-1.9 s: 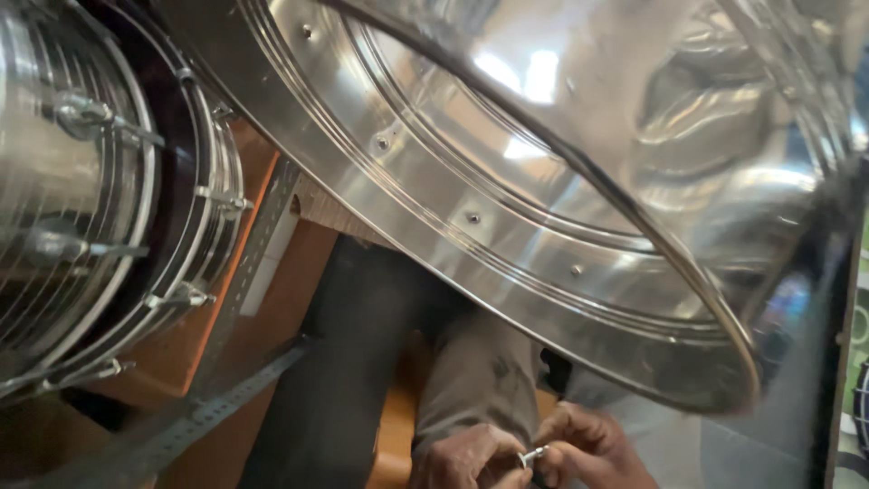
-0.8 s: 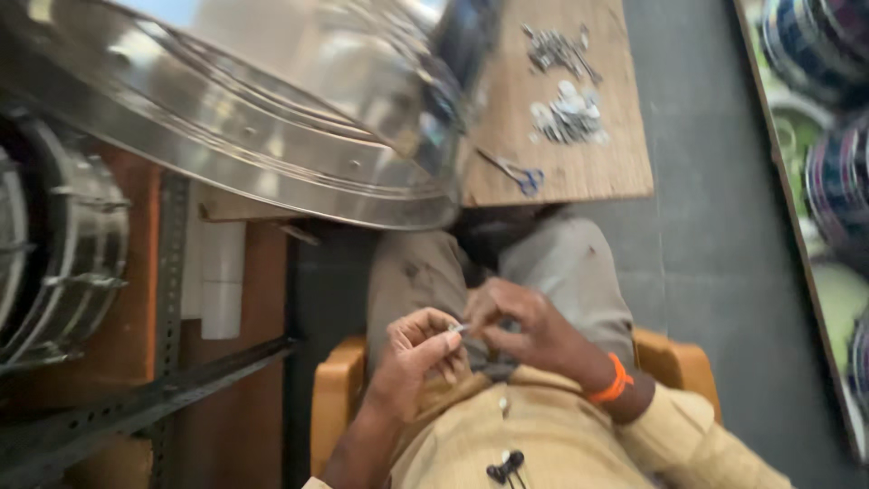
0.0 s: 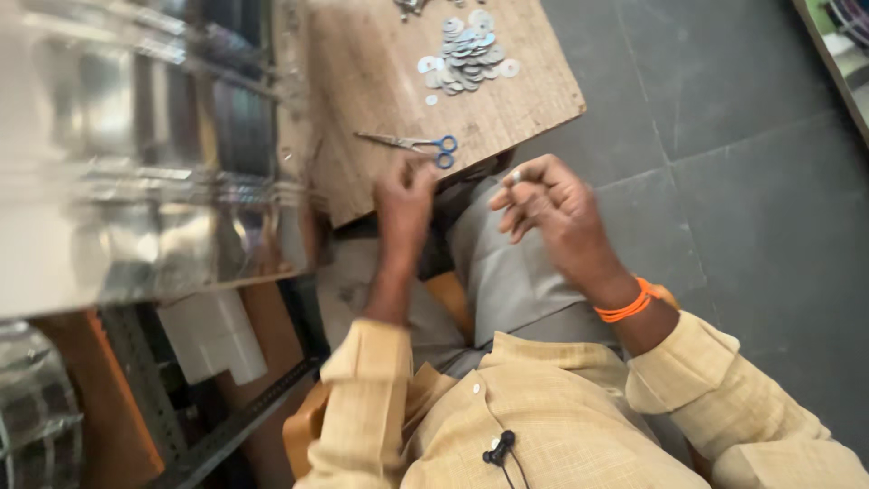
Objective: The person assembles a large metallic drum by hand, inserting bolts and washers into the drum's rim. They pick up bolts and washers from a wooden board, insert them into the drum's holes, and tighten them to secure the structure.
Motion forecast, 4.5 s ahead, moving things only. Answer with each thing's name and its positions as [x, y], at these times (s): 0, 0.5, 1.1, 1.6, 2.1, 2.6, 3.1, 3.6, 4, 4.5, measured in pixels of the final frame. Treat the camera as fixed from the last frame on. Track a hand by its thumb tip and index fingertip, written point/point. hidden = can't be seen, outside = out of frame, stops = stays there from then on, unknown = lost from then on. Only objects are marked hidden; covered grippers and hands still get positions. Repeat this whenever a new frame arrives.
metal eye bolt: [515, 177] [495, 190] [490, 185] [494, 180] [487, 168] [467, 214] [382, 188] [289, 160] [281, 171] [282, 180]
flat metal washer: hidden hidden hidden hidden [446, 147] [451, 211] [388, 192] [303, 169] [288, 179] [272, 180]
small metal nut: hidden hidden hidden hidden hidden hidden hidden [287, 336] [279, 332] [258, 300]
left hand: [429, 167]/[429, 160] [420, 69]/[424, 51] [435, 35]/[435, 10] [439, 25]/[438, 23] [433, 139]/[440, 149] [446, 211]/[445, 201] [336, 316]/[342, 297] [288, 340]/[261, 322] [279, 335]/[253, 315] [254, 304]/[246, 288]
right hand: [519, 189]/[510, 188] [497, 197]/[495, 195] [496, 193]/[494, 190] [501, 188]/[496, 186] [501, 176]/[494, 166] [474, 217]/[476, 209] [397, 188]/[394, 176] [317, 163]/[316, 151] [298, 174]/[298, 154] [293, 186]/[285, 163]

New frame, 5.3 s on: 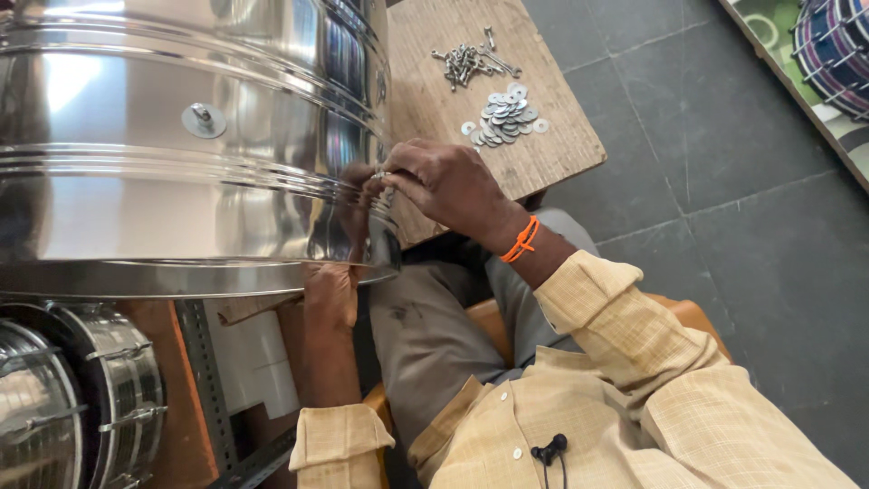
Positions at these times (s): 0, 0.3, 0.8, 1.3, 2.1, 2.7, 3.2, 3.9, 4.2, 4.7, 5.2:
left hand: [377, 188]/[385, 180] [379, 197]/[384, 184] [383, 179]/[382, 172] [379, 182]/[380, 172] [376, 180]/[381, 171] [354, 184]/[363, 170] [349, 188]/[359, 165] [343, 193]/[350, 164] [357, 192]/[355, 163] [352, 185]/[356, 162] [355, 179]/[352, 154]

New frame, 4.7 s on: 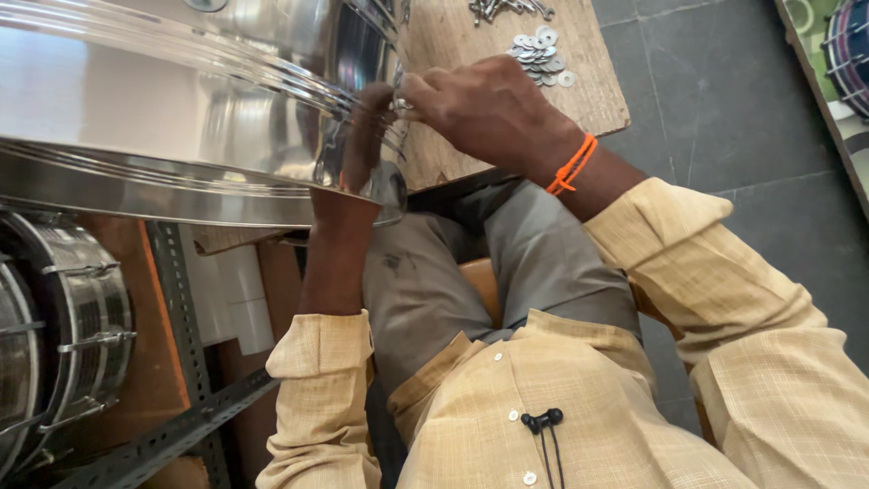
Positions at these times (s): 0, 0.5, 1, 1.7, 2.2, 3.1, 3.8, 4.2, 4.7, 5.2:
left hand: [373, 113]/[379, 87] [373, 110]/[372, 80] [381, 121]/[382, 86] [376, 120]/[378, 93] [381, 117]/[381, 101] [375, 119]/[379, 96] [384, 113]/[394, 119] [384, 122]/[390, 103] [392, 116]/[404, 105] [401, 112]/[406, 106]
right hand: [405, 115]/[420, 89] [406, 107]/[420, 88] [409, 107]/[433, 97] [417, 102]/[430, 96] [406, 116]/[425, 107] [420, 102]/[428, 98] [410, 111]/[423, 120] [412, 129]/[425, 101] [413, 123]/[422, 99] [411, 111]/[434, 108]

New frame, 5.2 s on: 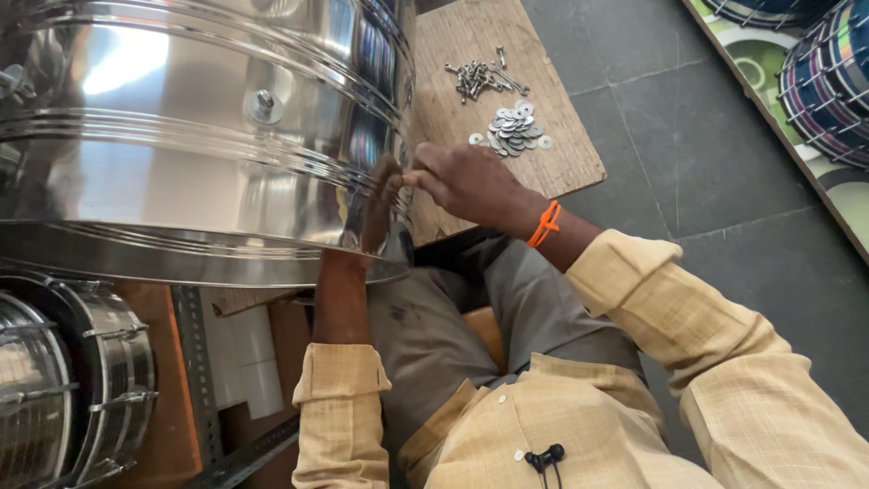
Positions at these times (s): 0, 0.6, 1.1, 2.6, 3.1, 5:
large shiny steel drum shell: [217, 136] [217, 136] [217, 136] [217, 165] [291, 136] [276, 185]
metal eye bolt: [405, 179] [399, 178] [408, 170] [408, 157] [408, 157] hidden
left hand: [401, 177]/[405, 170] [387, 182]/[392, 170] [348, 204]/[389, 164] [419, 271]/[391, 275] [427, 232]/[413, 222] [462, 314]/[458, 305]
right hand: [410, 178]/[430, 174] [405, 177]/[424, 177] [409, 160]/[425, 185] [470, 189]/[474, 208] [471, 268]/[463, 221] unknown

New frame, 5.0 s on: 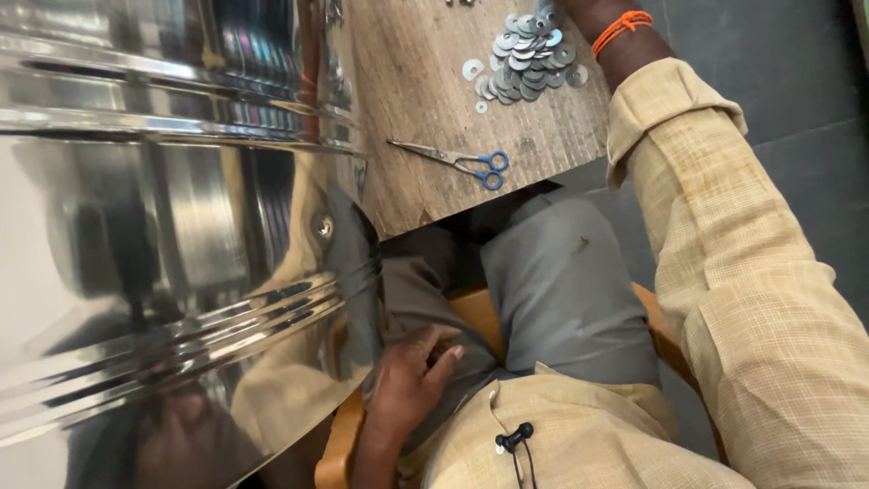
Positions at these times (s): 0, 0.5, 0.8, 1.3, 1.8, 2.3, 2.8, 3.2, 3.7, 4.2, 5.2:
metal eye bolt: hidden hidden hidden [489, 287] [481, 329] [474, 331] [479, 329] [483, 329] [484, 355] [483, 355] hidden
left hand: [458, 351]/[453, 333] [459, 359]/[451, 339] [459, 356]/[453, 336] [470, 332]/[464, 300] [469, 337]/[466, 327] [472, 341]/[467, 332] [468, 343]/[465, 330] [473, 343]/[468, 329] [463, 316]/[471, 321] [388, 345]/[407, 336] [426, 345]/[447, 341]

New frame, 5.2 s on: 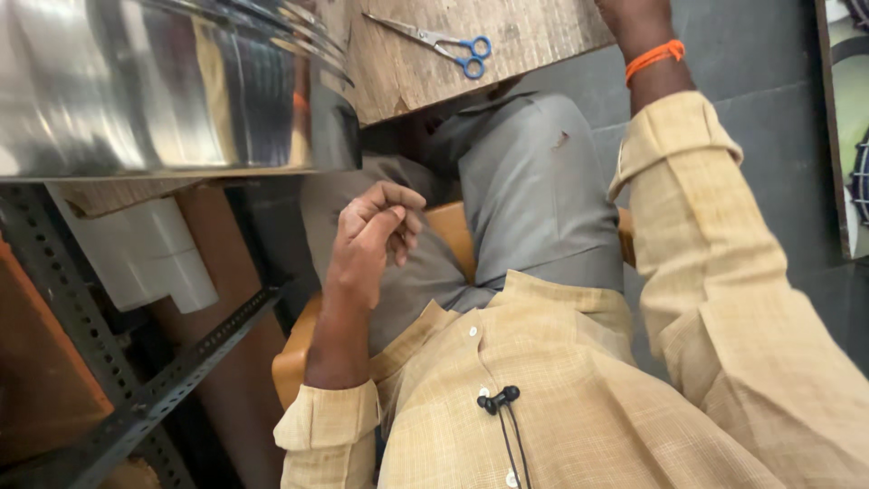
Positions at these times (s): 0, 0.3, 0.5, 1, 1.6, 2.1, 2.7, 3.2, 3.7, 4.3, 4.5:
blue-handled scissors: [437, 42] [437, 42] [437, 42] [437, 42] [437, 42] [437, 42] [437, 42] [437, 42] [437, 42] [437, 42] [400, 39]
metal eye bolt: hidden hidden hidden [454, 173] [432, 181] [438, 193] [420, 202] outside outside [469, 12] outside
flat metal washer: hidden hidden outside [417, 193] [402, 192] [418, 203] [415, 204] outside outside [462, 23] [456, 12]
left hand: [398, 209]/[419, 205] [409, 210]/[425, 209] [418, 209]/[427, 204] [412, 194]/[419, 205] [403, 195]/[407, 194] [413, 207]/[412, 211] [404, 206]/[404, 198] [306, 274]/[310, 244] [297, 265]/[307, 236] [214, 264]/[273, 270] [171, 274]/[238, 213]
right hand: [576, 12]/[577, 12] outside [549, 4]/outside [429, 208]/[428, 180] [449, 180]/[446, 173] [450, 187]/[442, 185] [431, 209]/[421, 188] outside outside [469, 21]/[467, 1] [432, 71]/[430, 50]

